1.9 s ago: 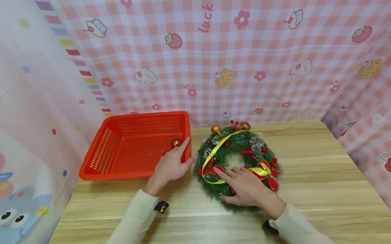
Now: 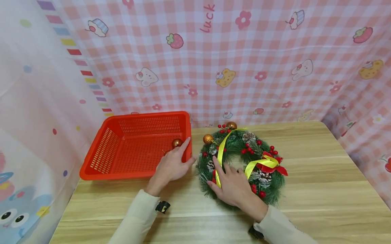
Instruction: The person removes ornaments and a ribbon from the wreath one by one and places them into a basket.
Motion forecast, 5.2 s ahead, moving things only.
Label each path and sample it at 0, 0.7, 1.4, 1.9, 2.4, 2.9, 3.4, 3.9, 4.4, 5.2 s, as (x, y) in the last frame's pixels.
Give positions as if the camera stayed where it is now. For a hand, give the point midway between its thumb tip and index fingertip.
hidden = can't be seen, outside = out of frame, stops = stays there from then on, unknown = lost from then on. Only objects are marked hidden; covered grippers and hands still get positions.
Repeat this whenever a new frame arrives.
gold glitter ball ornament: (208, 139) (208, 152) (209, 152) (209, 152) (209, 158) (210, 170) (209, 170) (208, 169) (210, 169) (213, 163)
shiny copper ball ornament: (232, 126) (217, 130) (217, 129) (217, 129) (213, 134) (201, 143) stops
left hand: (192, 145) (192, 145) (192, 145) (192, 145) (192, 145) (192, 145) (204, 154) (217, 162) (218, 161) (219, 156)
right hand: (209, 167) (227, 176) (224, 163) (223, 165) (226, 170) (229, 176) stops

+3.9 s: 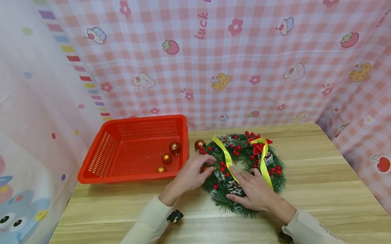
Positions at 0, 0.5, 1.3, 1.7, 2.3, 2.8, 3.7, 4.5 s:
gold glitter ball ornament: (205, 170) (207, 171) (209, 164) (211, 161) (212, 160) (212, 158) (209, 157) (191, 152)
left hand: (214, 163) (214, 163) (216, 158) (218, 155) (218, 154) (219, 154) (215, 151) (199, 146)

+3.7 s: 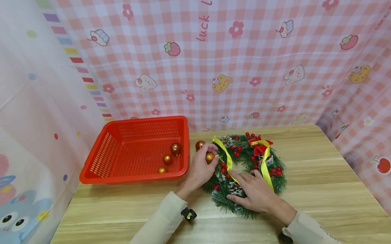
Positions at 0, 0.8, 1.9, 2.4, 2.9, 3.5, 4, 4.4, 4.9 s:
gold glitter ball ornament: (210, 157) (192, 153) (160, 151) (161, 152) (175, 165) hidden hidden hidden hidden
left hand: (216, 152) (200, 147) (169, 144) (169, 145) (179, 144) (190, 148) stops
right hand: (226, 180) (226, 180) (226, 180) (226, 180) (226, 180) (226, 180) (236, 179) (223, 169) (213, 163)

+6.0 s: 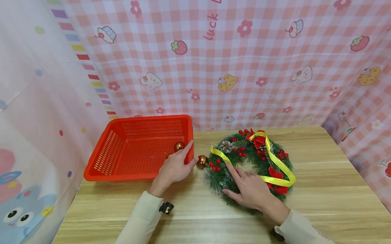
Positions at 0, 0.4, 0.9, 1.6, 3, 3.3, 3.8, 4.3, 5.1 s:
shiny copper ball ornament: (202, 161) (203, 173) (203, 175) (205, 176) (207, 179) (206, 179) (207, 180) (210, 196) (210, 194)
left hand: (194, 147) (195, 147) (195, 146) (195, 147) (213, 174) stops
right hand: (222, 174) (229, 178) (228, 170) (229, 175) stops

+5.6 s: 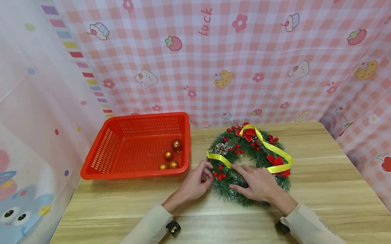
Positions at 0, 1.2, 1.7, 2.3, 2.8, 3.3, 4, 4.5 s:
left hand: (211, 172) (206, 171) (209, 174) (205, 169) (209, 169) (209, 168) (215, 165) (218, 168)

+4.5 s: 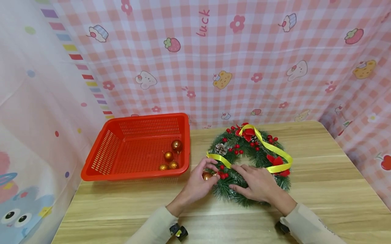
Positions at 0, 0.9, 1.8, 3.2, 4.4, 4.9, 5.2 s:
shiny copper ball ornament: (207, 176) (202, 177) (202, 178) (162, 157) (150, 154) (121, 162) (121, 162)
left hand: (217, 168) (212, 168) (212, 172) (175, 148) (161, 143) (162, 141) (169, 142)

